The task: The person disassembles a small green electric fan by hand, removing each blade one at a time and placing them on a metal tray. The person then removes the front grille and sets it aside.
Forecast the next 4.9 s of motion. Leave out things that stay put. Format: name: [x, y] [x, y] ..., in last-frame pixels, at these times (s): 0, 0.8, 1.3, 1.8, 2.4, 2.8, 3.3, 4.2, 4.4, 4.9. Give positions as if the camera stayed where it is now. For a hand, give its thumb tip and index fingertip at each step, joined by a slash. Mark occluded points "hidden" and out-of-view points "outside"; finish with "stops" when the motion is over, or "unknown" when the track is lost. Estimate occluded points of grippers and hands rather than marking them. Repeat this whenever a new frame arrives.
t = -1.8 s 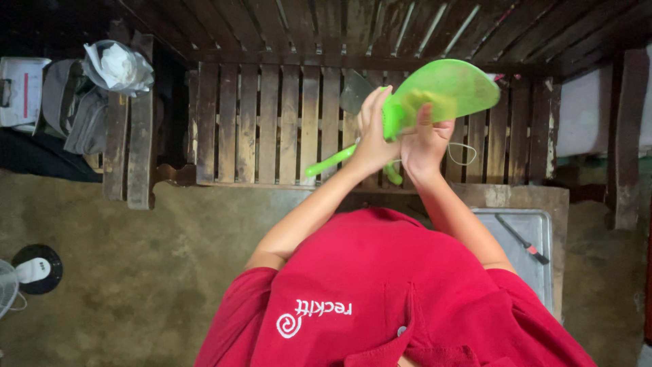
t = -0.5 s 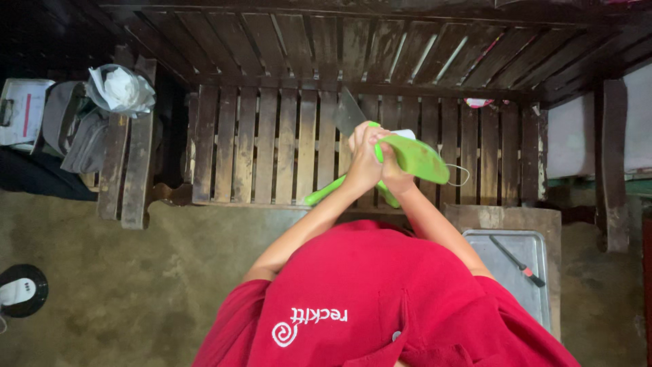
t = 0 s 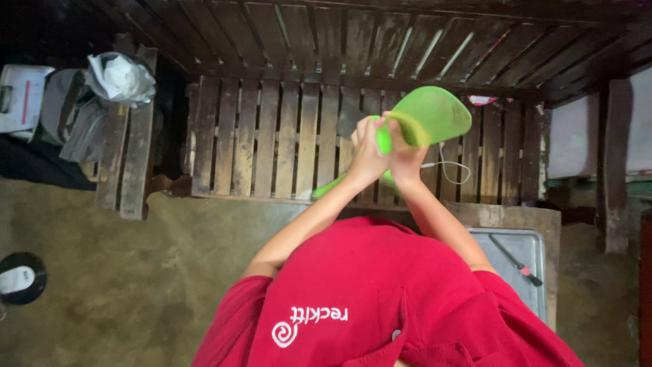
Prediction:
small green electric fan: [386, 141] [391, 147] [381, 150] [374, 153] [380, 182] [381, 170] [374, 187] [370, 169] [368, 171] [369, 158]
translucent gray fan blade: hidden hidden hidden [390, 189] [415, 220] [462, 174] [449, 159] [423, 120] [428, 118] [637, 91]
translucent gray fan blade: [350, 118] hidden hidden hidden hidden hidden hidden hidden hidden [412, 129]
left hand: [393, 147]/[379, 119] [385, 160]/[368, 108] [397, 164]/[392, 132] [379, 161]/[332, 138] [379, 200]/[396, 181] [398, 180]/[404, 168] [383, 206]/[391, 173] [390, 182]/[388, 153] [388, 181]/[387, 154] [388, 167]/[383, 146]
right hand: [392, 123]/[392, 117] [401, 132]/[396, 115] [399, 148]/[398, 135] [397, 181]/[391, 174] [393, 198]/[404, 196] [410, 182]/[408, 174] [403, 192]/[398, 184] [394, 140]/[403, 127] [400, 146]/[403, 126] outside/[635, 18]

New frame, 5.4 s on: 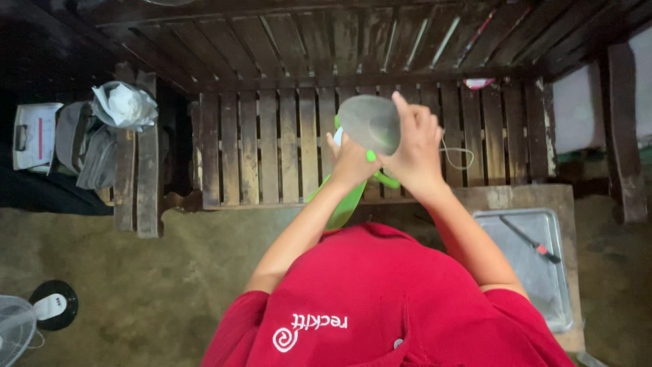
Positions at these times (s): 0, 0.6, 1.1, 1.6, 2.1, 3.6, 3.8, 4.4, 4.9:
small green electric fan: [357, 168] [326, 177] [309, 221] [339, 227] [339, 227] [339, 227] [339, 227] [377, 163] [378, 169]
translucent gray fan blade: [371, 124] [646, 212] [595, 344] [545, 335] [559, 335] hidden hidden hidden hidden
translucent gray fan blade: hidden hidden [371, 198] [413, 231] [413, 231] hidden hidden hidden [371, 191]
left hand: [389, 158]/[381, 127] [364, 178]/[357, 158] [351, 235]/[365, 208] [533, 318]/[547, 307] [522, 338]/[526, 325] [510, 227]/[520, 201] [411, 200]/[415, 172] [354, 210]/[358, 192] [392, 145]/[388, 142]
right hand: [380, 153]/[398, 96] [557, 216]/outside [541, 334]/[598, 364] [504, 316]/[542, 349] [525, 331]/[540, 344] [504, 229]/[511, 201] [426, 170]/[423, 143] [395, 177]/[387, 147] [385, 163]/[384, 150]

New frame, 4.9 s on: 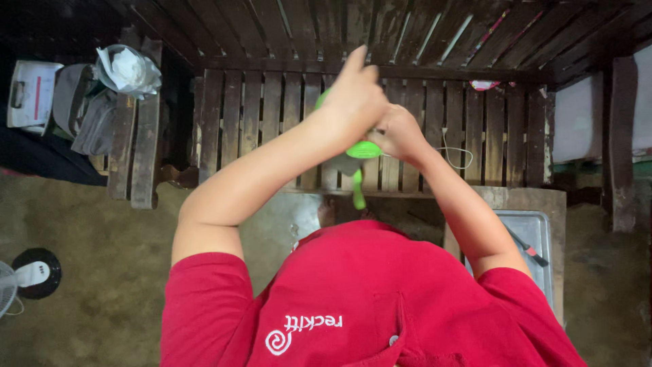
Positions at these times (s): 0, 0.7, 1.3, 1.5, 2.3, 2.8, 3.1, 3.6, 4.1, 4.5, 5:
small green electric fan: [363, 149] [370, 134] [386, 144] [388, 144] [385, 134] [390, 130] [393, 134] [376, 144] [384, 155] [376, 141] [381, 143]
translucent gray fan blade: [344, 165] [337, 111] [352, 110] [343, 117] [332, 108] [345, 101] [358, 92] [345, 102] [390, 86] [424, 97] [416, 153]
left hand: [369, 114]/[366, 111] [383, 143]/[363, 108] [400, 157]/[394, 123] [398, 157]/[387, 121] [391, 147]/[384, 114] [400, 148]/[394, 106] [406, 138]/[397, 112] [385, 157]/[388, 122] [376, 174]/[413, 155] [382, 163]/[369, 107] [389, 157]/[386, 120]
right hand: [364, 138]/[364, 123] [380, 127]/[385, 115] [391, 138]/[392, 128] [397, 134]/[402, 126] [399, 125]/[401, 119] [424, 127]/[410, 92] [405, 131]/[401, 108] [379, 159]/[378, 119] [388, 111]/[377, 115] [386, 124]/[384, 91] [383, 155]/[384, 129]

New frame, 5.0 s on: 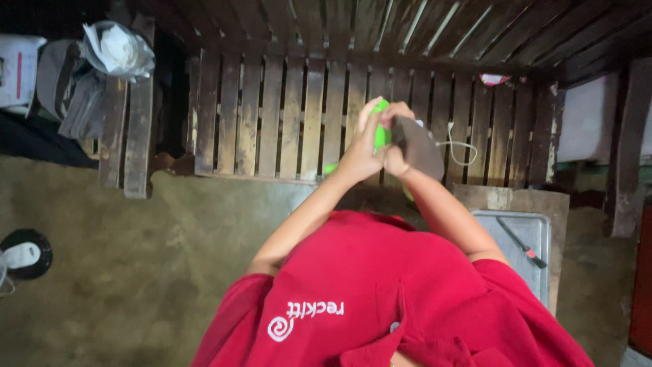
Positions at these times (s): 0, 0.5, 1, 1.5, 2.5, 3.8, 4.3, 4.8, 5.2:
small green electric fan: [381, 137] [384, 144] [378, 141] [379, 143] [361, 144] [360, 148] [374, 101] [386, 100] [373, 120]
translucent gray fan blade: [418, 146] [448, 126] [442, 122] [433, 131] [412, 119] [411, 202] [412, 187] [399, 173] [408, 180]
left hand: [390, 149]/[388, 112] [388, 156]/[386, 118] [386, 153]/[383, 114] [390, 155]/[385, 119] [350, 112]/[358, 118] [371, 147]/[335, 121] [390, 109]/[376, 83] [403, 99]/[388, 84] [384, 101]/[381, 84]
right hand: [385, 146]/[386, 121] [403, 145]/[407, 113] [403, 141]/[405, 109] [402, 139]/[401, 108] [365, 136]/[368, 130] [371, 179]/[370, 183] [379, 136]/[379, 143] [382, 121]/[381, 140] [378, 130]/[368, 153]

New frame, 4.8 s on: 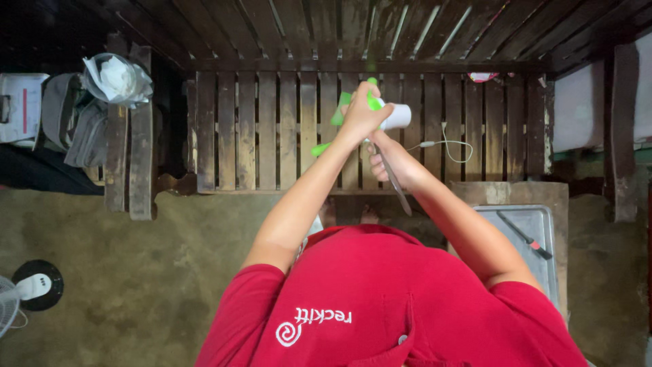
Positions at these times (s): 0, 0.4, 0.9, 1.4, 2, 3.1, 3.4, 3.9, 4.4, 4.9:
small green electric fan: [375, 110] [364, 133] [364, 139] [363, 142] [369, 148] [374, 145] [370, 143] [366, 155] [367, 153] [359, 149]
translucent gray fan blade: [393, 181] [402, 190] [392, 191] [388, 204] [406, 198] [426, 110] [415, 100] [400, 109] [577, 40] [382, 107]
left hand: [392, 108]/[376, 94] [373, 113]/[369, 95] [370, 118]/[372, 130] [371, 119]/[371, 131] [366, 142]/[370, 130] [381, 151]/[372, 120] [385, 145]/[370, 111] [378, 151]/[358, 126] [381, 158]/[365, 139] [381, 149]/[363, 125]
right hand: [373, 132]/[373, 151] [370, 143]/[361, 165] [364, 144]/[362, 166] [367, 154]/[363, 169] [372, 160]/[365, 178] [384, 130]/[385, 125] [375, 133]/[380, 121] [375, 132]/[375, 124] [515, 59]/[513, 49] [377, 139]/[375, 132]

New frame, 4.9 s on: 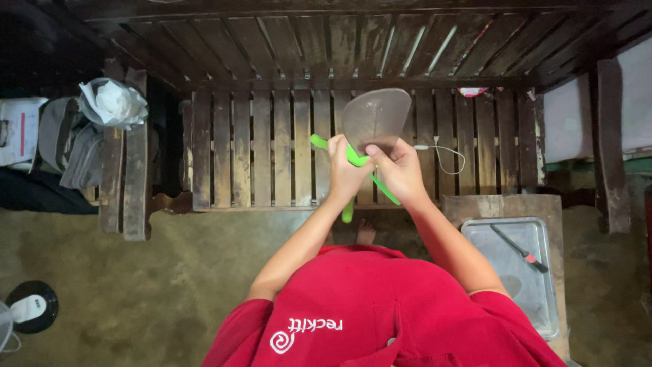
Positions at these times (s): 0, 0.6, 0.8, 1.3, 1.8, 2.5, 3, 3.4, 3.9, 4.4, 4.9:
small green electric fan: [357, 160] [343, 156] [327, 157] [349, 203] [349, 203] [349, 203] [349, 203] [349, 203] [349, 203] [334, 200] [332, 185]
translucent gray fan blade: [375, 119] [500, 152] [617, 220] [545, 245] [564, 293] [514, 328] [507, 331] [506, 323] [506, 323] [506, 323] hidden
left hand: [375, 159]/[357, 137] [365, 154]/[351, 139] [369, 170]/[352, 148] [393, 200]/[397, 167] [540, 271]/[566, 251] [494, 317]/[501, 307] [481, 323]/[485, 314] [490, 317]/[496, 308] [461, 265]/[474, 248] [339, 253]/[346, 202] [316, 223]/[315, 183]
right hand: [370, 150]/[368, 143] [471, 173]/[475, 162] [581, 231]/[585, 224] [537, 269]/[530, 259] [546, 301]/[540, 293] [515, 336]/[525, 334] [507, 330]/[518, 330] [509, 318]/[516, 310] [482, 265]/[490, 246] [379, 218]/[383, 189] [329, 200]/[326, 180]

